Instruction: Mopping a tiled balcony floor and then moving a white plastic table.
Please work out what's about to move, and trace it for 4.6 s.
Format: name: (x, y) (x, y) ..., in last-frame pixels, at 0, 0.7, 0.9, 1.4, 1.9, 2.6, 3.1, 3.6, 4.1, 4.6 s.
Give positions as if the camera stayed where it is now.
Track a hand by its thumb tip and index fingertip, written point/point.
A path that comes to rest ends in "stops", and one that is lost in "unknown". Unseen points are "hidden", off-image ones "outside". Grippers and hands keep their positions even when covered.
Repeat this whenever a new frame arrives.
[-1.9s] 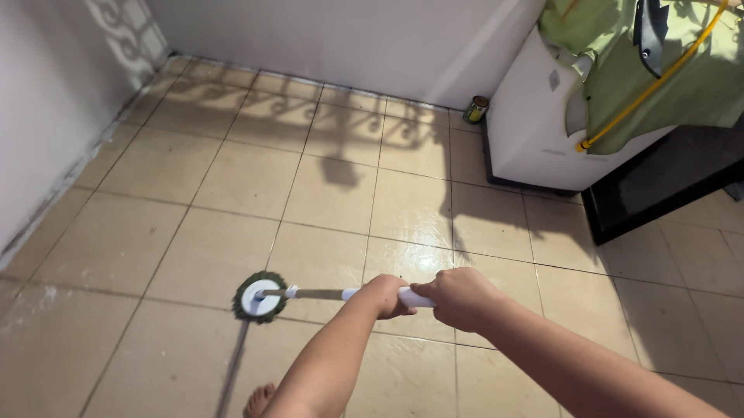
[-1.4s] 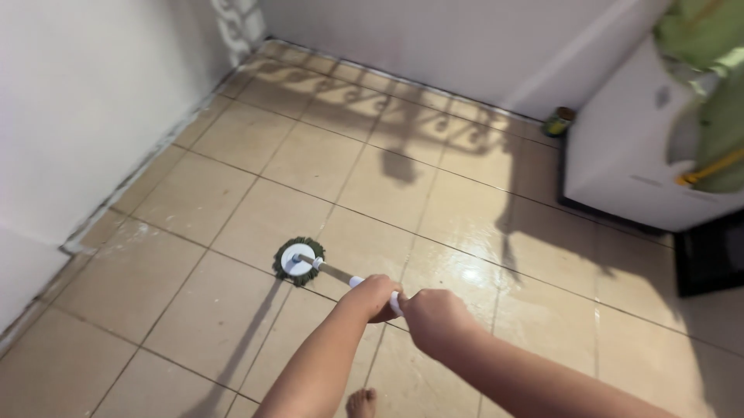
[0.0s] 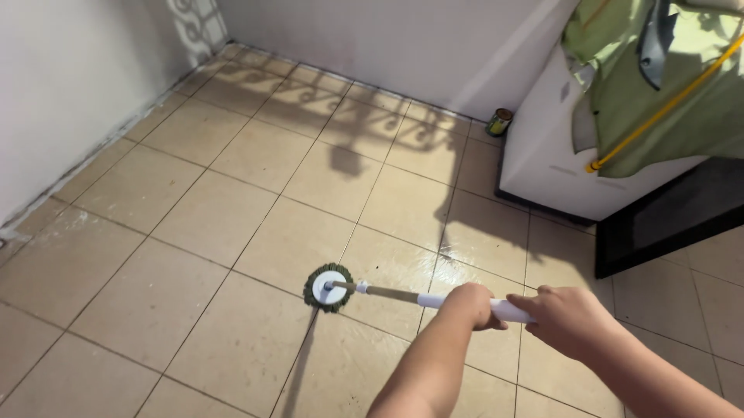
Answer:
spin mop with green head and white handle: (409, 297) (283, 249) (283, 234) (396, 259) (511, 307) (394, 266) (522, 308) (597, 369) (453, 405) (398, 417)
left hand: (505, 331)/(487, 314) (339, 277)/(337, 268) (335, 272)/(331, 258) (469, 292)/(457, 275) (594, 349)/(584, 334) (429, 305)/(423, 291) (574, 341)/(560, 321) (661, 392)/(645, 371) (514, 390)/(506, 387) (462, 396)/(451, 388)
right hand: (531, 327)/(507, 295) (346, 288)/(345, 260) (339, 265)/(346, 251) (483, 283)/(486, 268) (639, 341)/(653, 334) (456, 299)/(463, 291) (638, 329)/(638, 323) outside (558, 354)/(564, 376) (484, 365)/(493, 386)

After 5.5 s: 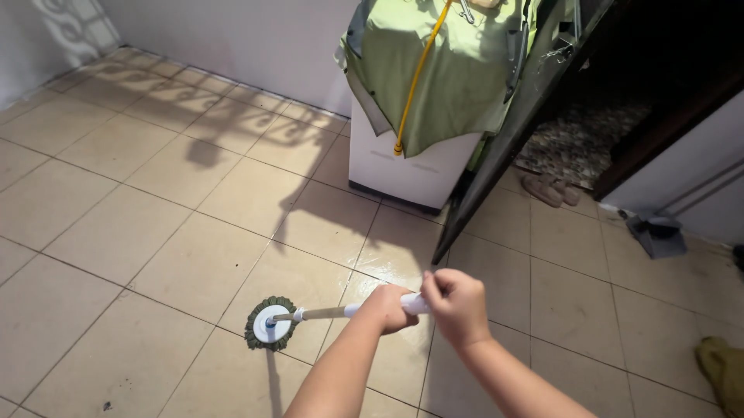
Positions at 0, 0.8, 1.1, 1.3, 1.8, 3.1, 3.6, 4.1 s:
spin mop with green head and white handle: (342, 311) (292, 304) (291, 300) (229, 325) outside (186, 231) (93, 321) (200, 213)
left hand: (414, 320)/(411, 309) (360, 315)/(355, 310) (356, 275)/(351, 275) (304, 280)/(302, 283) (105, 402)/(100, 407) (266, 194)/(257, 201) (198, 281)/(183, 290) (269, 180)/(265, 183)
right hand: (428, 275)/(432, 293) (372, 285)/(377, 287) (363, 221)/(378, 233) (299, 237)/(315, 244) (72, 375)/(108, 367) (243, 151)/(257, 163) (174, 272)/(172, 257) (259, 167)/(263, 158)

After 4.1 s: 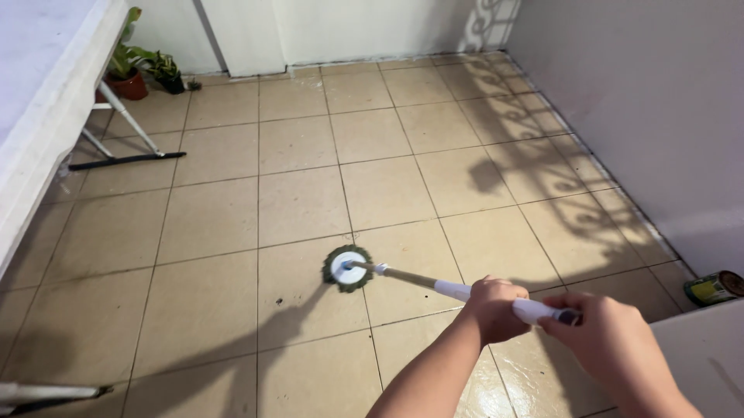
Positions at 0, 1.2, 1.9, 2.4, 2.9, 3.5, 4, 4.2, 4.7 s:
spin mop with green head and white handle: (435, 284) (292, 148) (286, 80) (278, 45) (276, 37) (297, 80) (303, 92) (298, 90) (266, 74)
left hand: (527, 317)/(520, 313) (326, 200)/(329, 197) (310, 119)/(309, 117) (298, 82)/(297, 80) (297, 74)/(297, 70) (314, 121)/(314, 114) (337, 121)/(336, 117) (332, 121)/(332, 116) (289, 98)/(285, 94)
right hand: (536, 320)/(549, 306) (276, 148)/(286, 150) (278, 76)/(287, 85) (268, 40)/(275, 48) (274, 34)/(280, 40) (306, 103)/(309, 103) (324, 99)/(332, 99) (322, 98)/(327, 100) (290, 106)/(291, 105)

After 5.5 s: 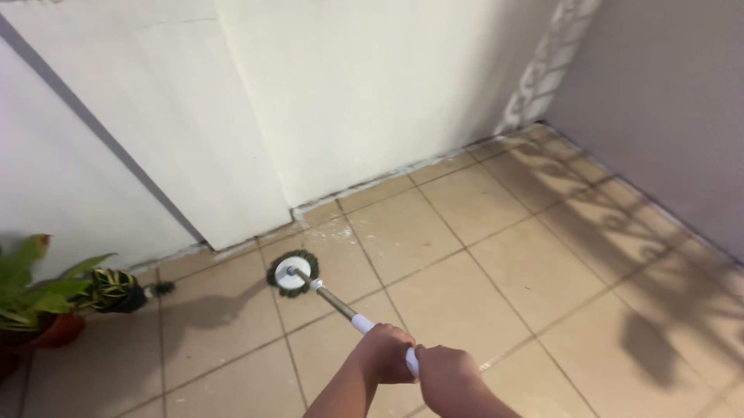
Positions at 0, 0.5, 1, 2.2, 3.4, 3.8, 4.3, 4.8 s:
spin mop with green head and white handle: (351, 315) outside (429, 389) (346, 308) (263, 357) (124, 381) (255, 272) (261, 254)
left hand: (419, 373)/(413, 362) outside outside/(516, 416) (429, 334)/(415, 325) (359, 317)/(350, 319) (232, 342)/(218, 347) (334, 234)/(324, 236) (332, 226)/(322, 227)
right hand: (438, 382)/(433, 365) outside outside/(555, 414) (449, 323)/(461, 318) (380, 256)/(376, 273) (226, 296)/(229, 319) (343, 181)/(347, 196) (325, 164)/(328, 181)

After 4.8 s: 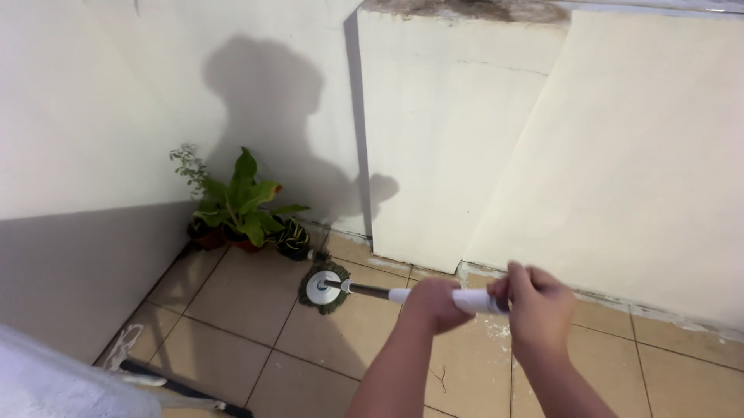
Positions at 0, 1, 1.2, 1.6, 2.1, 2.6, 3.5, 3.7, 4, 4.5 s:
spin mop with green head and white handle: (389, 294) (215, 267) (221, 269) (332, 299) (387, 333) (242, 322) outside outside outside outside
left hand: (472, 319)/(462, 308) (265, 298)/(260, 293) (270, 301)/(266, 294) (410, 329)/(404, 317) (486, 365)/(483, 347) (291, 371)/(291, 354) outside outside outside outside
right hand: (511, 268)/(499, 288) (252, 264)/(258, 277) (267, 272)/(269, 283) (456, 271)/(441, 298) (565, 291)/(546, 316) (285, 348)/(295, 348) outside unknown

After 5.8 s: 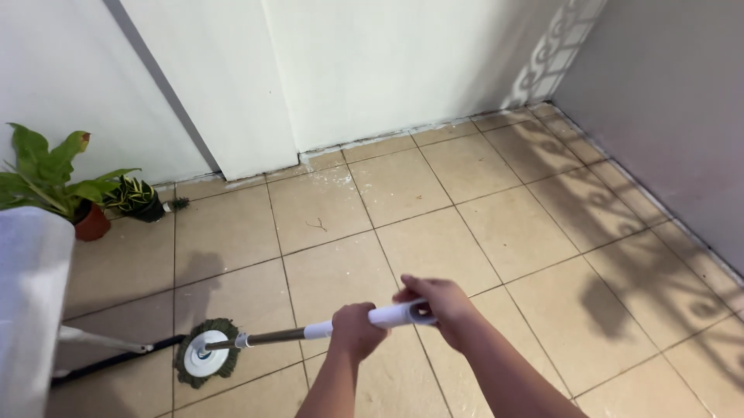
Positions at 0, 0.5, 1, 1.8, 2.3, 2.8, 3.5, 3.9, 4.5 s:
spin mop with green head and white handle: (305, 333) (510, 331) (478, 327) (234, 391) (420, 301) (364, 286) (296, 297) (476, 374) (509, 407)
left hand: (388, 325)/(378, 320) (634, 322)/(614, 315) (595, 307)/(572, 302) (327, 371)/(311, 363) (508, 286)/(503, 280) (445, 286)/(438, 282) (366, 342)/(355, 322) outside/(575, 395) outside/(622, 411)
right hand: (409, 275)/(403, 295) outside/(722, 269) unknown

